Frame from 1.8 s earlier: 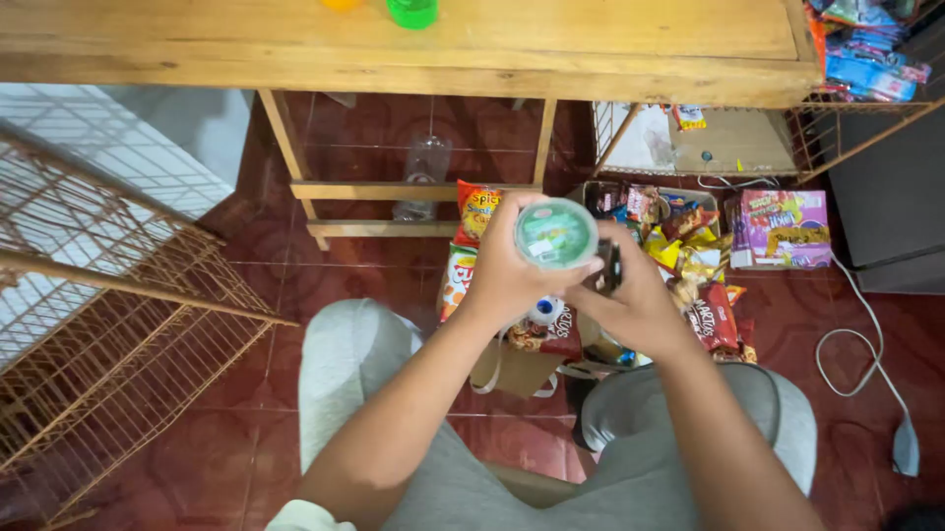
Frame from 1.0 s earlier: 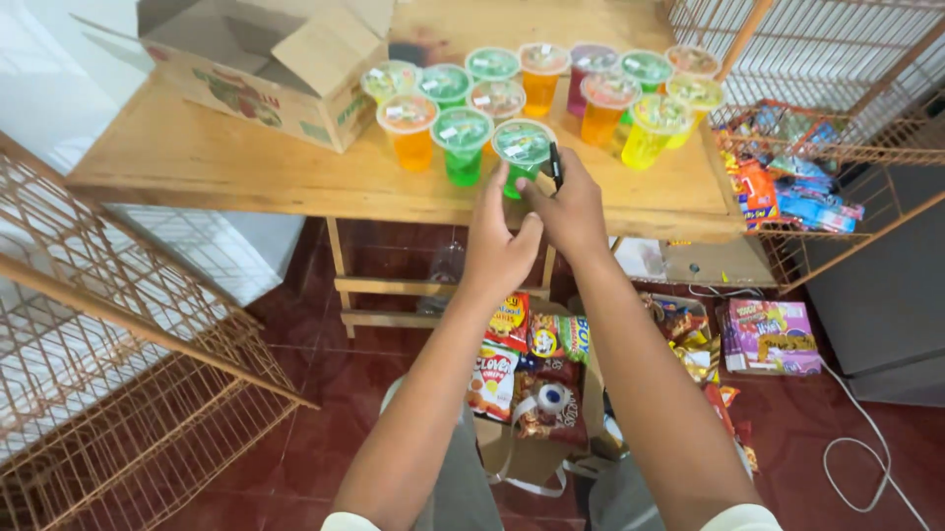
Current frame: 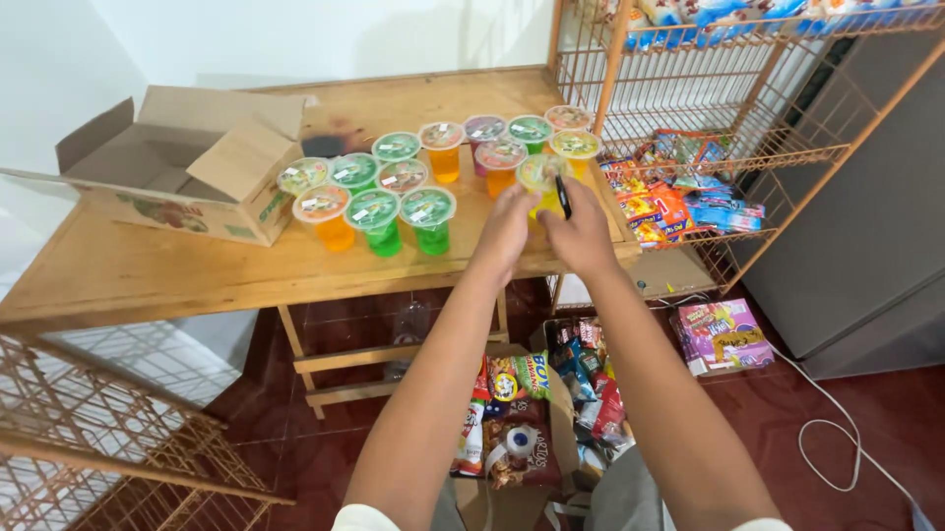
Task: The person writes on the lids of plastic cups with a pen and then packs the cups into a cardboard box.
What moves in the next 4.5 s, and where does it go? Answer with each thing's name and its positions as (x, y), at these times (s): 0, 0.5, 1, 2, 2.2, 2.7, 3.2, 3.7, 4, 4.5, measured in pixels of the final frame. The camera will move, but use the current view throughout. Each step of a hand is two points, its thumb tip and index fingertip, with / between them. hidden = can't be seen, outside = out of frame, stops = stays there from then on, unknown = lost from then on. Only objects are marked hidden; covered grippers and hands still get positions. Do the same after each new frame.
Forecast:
yellow jelly cup: (542, 183) (533, 202) (515, 218) stops
black pen: (563, 196) (569, 206) (542, 368) (528, 434) (529, 441) (526, 438) (530, 426) (546, 406) (558, 401) (539, 398)
roll of white label stickers: (520, 440) (520, 440) (520, 440) (522, 427) (522, 432) (523, 429) (522, 427) (526, 418) (529, 416) (518, 403)
left hand: (535, 193)/(542, 182) (523, 189)/(514, 191) (519, 370)/(516, 361) (509, 442)/(516, 435) (504, 439)/(512, 437) (507, 442)/(514, 439) (514, 444)/(518, 426) (529, 425)/(521, 417) (528, 425)/(519, 416) (525, 415)/(512, 381)
right hand: (544, 213)/(558, 174) (533, 217)/(552, 202) (531, 375)/(535, 374) (532, 443)/(533, 431) (536, 450)/(536, 437) (531, 451)/(536, 439) (535, 436)/(540, 424) (547, 422)/(550, 410) (548, 417)/(559, 418) (524, 413)/(523, 398)

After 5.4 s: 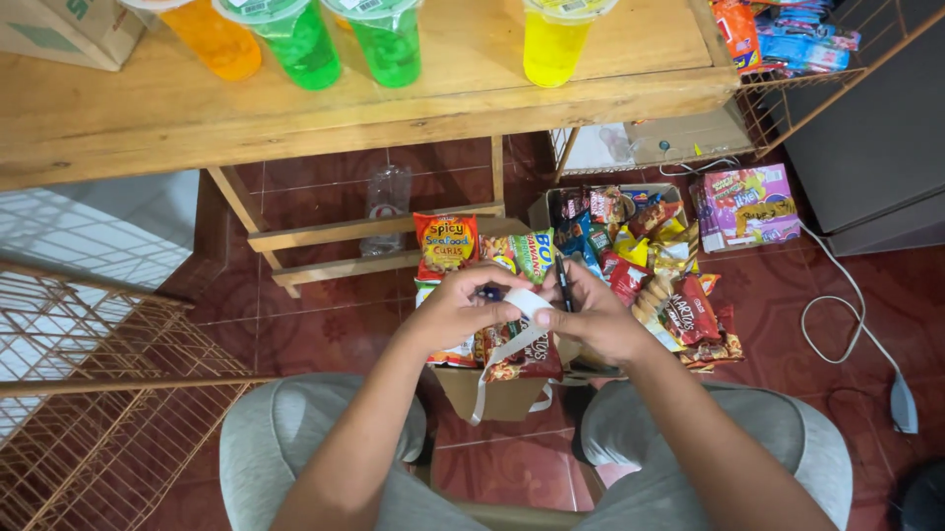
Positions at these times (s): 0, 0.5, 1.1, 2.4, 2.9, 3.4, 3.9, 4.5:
black pen: (564, 285) (565, 291) (565, 289) (542, 303) (541, 303) (538, 309) stops
left hand: (516, 314)/(525, 288) (521, 323)/(532, 296) (519, 315)/(526, 289) (519, 309)/(514, 309) (516, 307)/(512, 305) stops

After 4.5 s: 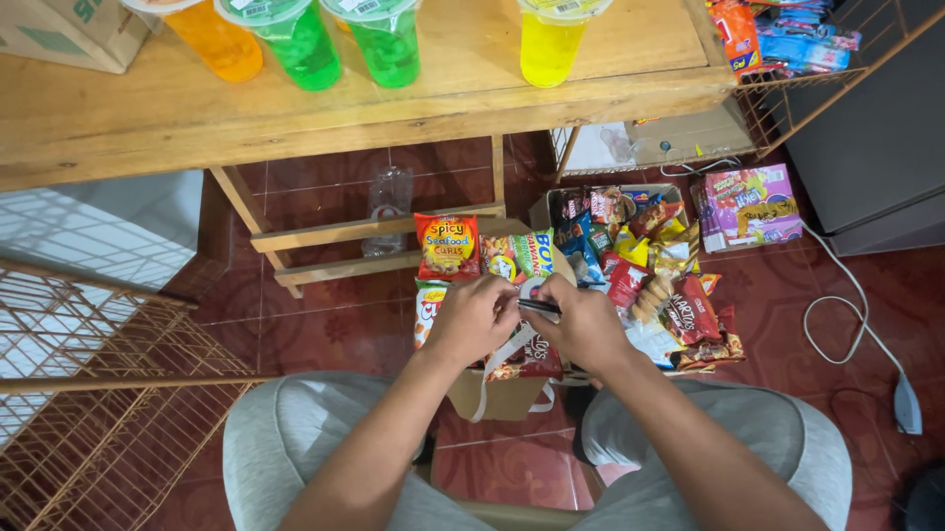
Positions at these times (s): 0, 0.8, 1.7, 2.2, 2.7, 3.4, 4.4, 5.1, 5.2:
yellow jelly cup: (554, 38) (554, 38) (554, 38) (554, 38) (600, 62) (508, 302) (490, 306) (499, 303) (503, 300)
black pen: (539, 307) hidden (559, 256) (655, 176) (698, 49) (574, 292) (533, 299) (562, 284) (567, 285)
roll of white label stickers: (532, 292) (523, 328) (515, 339) stops
left hand: (516, 303)/(512, 293) (493, 297)/(486, 293) (510, 280)/(513, 264) (521, 239)/(513, 198) (608, 87)/(561, 17) (530, 335)/(510, 265) (519, 328)/(505, 275) (531, 333)/(515, 267) (533, 333)/(516, 268)
right hand: (526, 315)/(546, 296) (531, 349)/(522, 317) (520, 273)/(515, 257) (604, 201)/(618, 155) (648, 98)/(639, 1) (533, 315)/(529, 304) (501, 332)/(521, 309) (517, 298)/(540, 278) (514, 308)/(541, 274)

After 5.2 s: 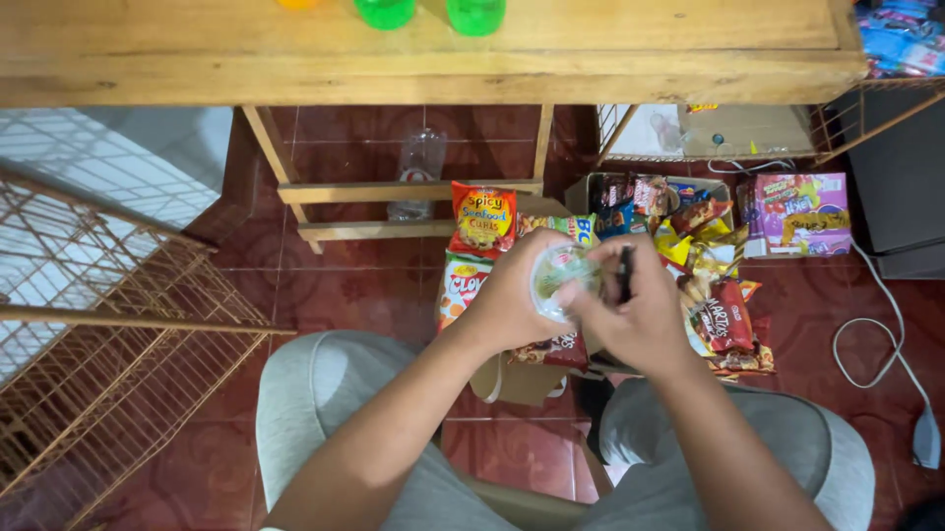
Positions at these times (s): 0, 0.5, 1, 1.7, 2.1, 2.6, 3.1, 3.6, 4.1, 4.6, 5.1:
yellow jelly cup: (563, 283) (567, 276) (584, 298) (591, 309) (590, 303) (592, 293) (614, 270) outside outside outside outside
black pen: (625, 274) (628, 258) (713, 328) (700, 377) (690, 371) (749, 279) (669, 285) (692, 34) outside outside outside
left hand: (579, 320)/(569, 251) (583, 314)/(571, 238) (598, 337)/(589, 251) (613, 349)/(611, 266) (614, 339)/(607, 263) (608, 338)/(598, 250) (639, 299)/(586, 212) (657, 121)/outside (633, 71)/outside (658, 68)/outside (657, 65)/outside
right hand: (565, 292)/(597, 259) (572, 278)/(601, 255) (672, 305)/(647, 316) (599, 319)/(637, 338) (593, 316)/(629, 336) (707, 262)/(702, 253) (608, 289)/(629, 232) (610, 63)/outside outside outside outside

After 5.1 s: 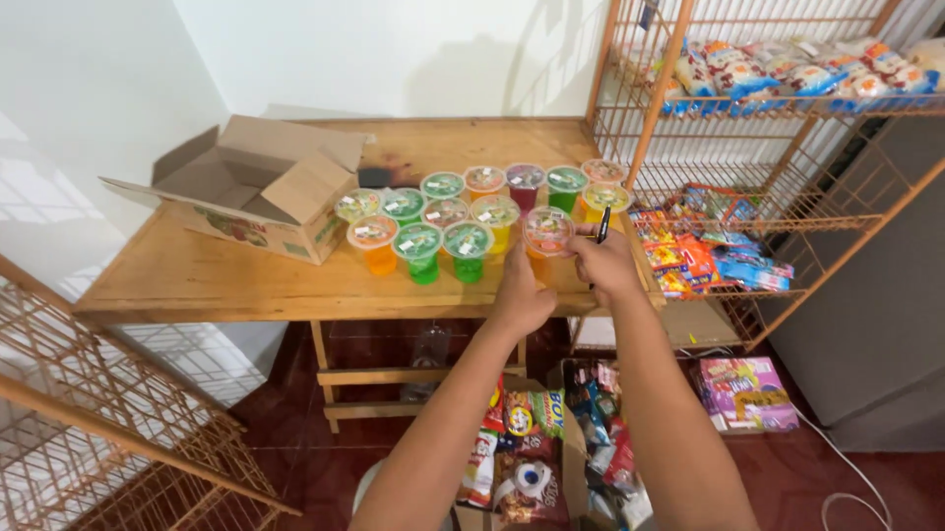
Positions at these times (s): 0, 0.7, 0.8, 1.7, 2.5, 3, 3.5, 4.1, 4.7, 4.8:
orange jelly cup: (546, 242) (529, 281) stops
black pen: (602, 230) (601, 332) (569, 399) (548, 480) (559, 447) (555, 448) (552, 446) (553, 438) (568, 438) (569, 438)
roll of white label stickers: (532, 476) (532, 476) (532, 476) (540, 492) (530, 457) (529, 465) (529, 462) (524, 439) (547, 432) (547, 433)
left hand: (547, 286)/(521, 235) (530, 336)/(512, 303) (520, 397)/(516, 373) (522, 507)/(533, 492) (531, 470)/(528, 450) (525, 474)/(528, 454) (529, 476)/(530, 452) (525, 451)/(520, 433) (536, 438)/(533, 430) (536, 438)/(534, 430)
right hand: (570, 241)/(567, 232) (577, 331)/(578, 332) (561, 404)/(557, 400) (549, 515)/(550, 499) (545, 466)/(537, 463) (546, 485)/(540, 473) (538, 467)/(534, 469) (535, 456)/(534, 452) (544, 461)/(541, 442) (543, 458)/(544, 441)

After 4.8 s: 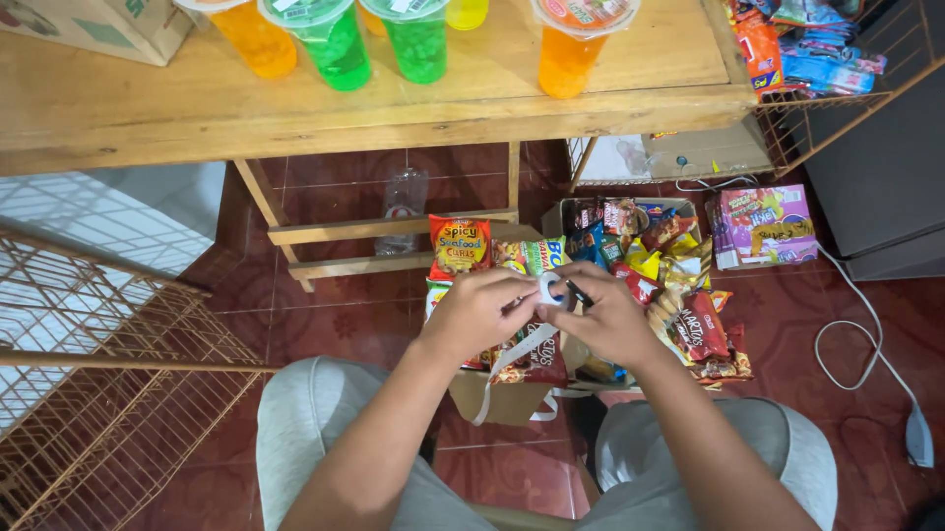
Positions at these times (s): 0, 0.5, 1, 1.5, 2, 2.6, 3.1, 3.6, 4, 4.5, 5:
black pen: (579, 294) (573, 288) (570, 291) (573, 289) (573, 290) (583, 278) (585, 263) (544, 304) (544, 293) (545, 281) hidden
roll of white label stickers: (552, 291) (554, 287) (554, 283) (556, 282) (554, 279) (554, 277) (547, 283) (527, 327) (525, 339) stops
left hand: (537, 299)/(536, 289) (531, 293)/(532, 285) (531, 291)/(529, 285) (533, 291)/(530, 283) (532, 287)/(528, 278) (522, 278)/(511, 246) (516, 299)/(506, 283) (494, 319)/(480, 303) (482, 314)/(470, 292) (494, 289)/(484, 265) (508, 294)/(513, 275)
right hand: (542, 316)/(545, 295) (545, 313)/(550, 284) (544, 305)/(557, 279) (545, 303)/(555, 276) (542, 298)/(552, 274) (542, 296)/(558, 276) (550, 300)/(566, 271) (533, 350)/(528, 304) (533, 361)/(525, 314) (529, 295)/(525, 293) (534, 294)/(530, 301)

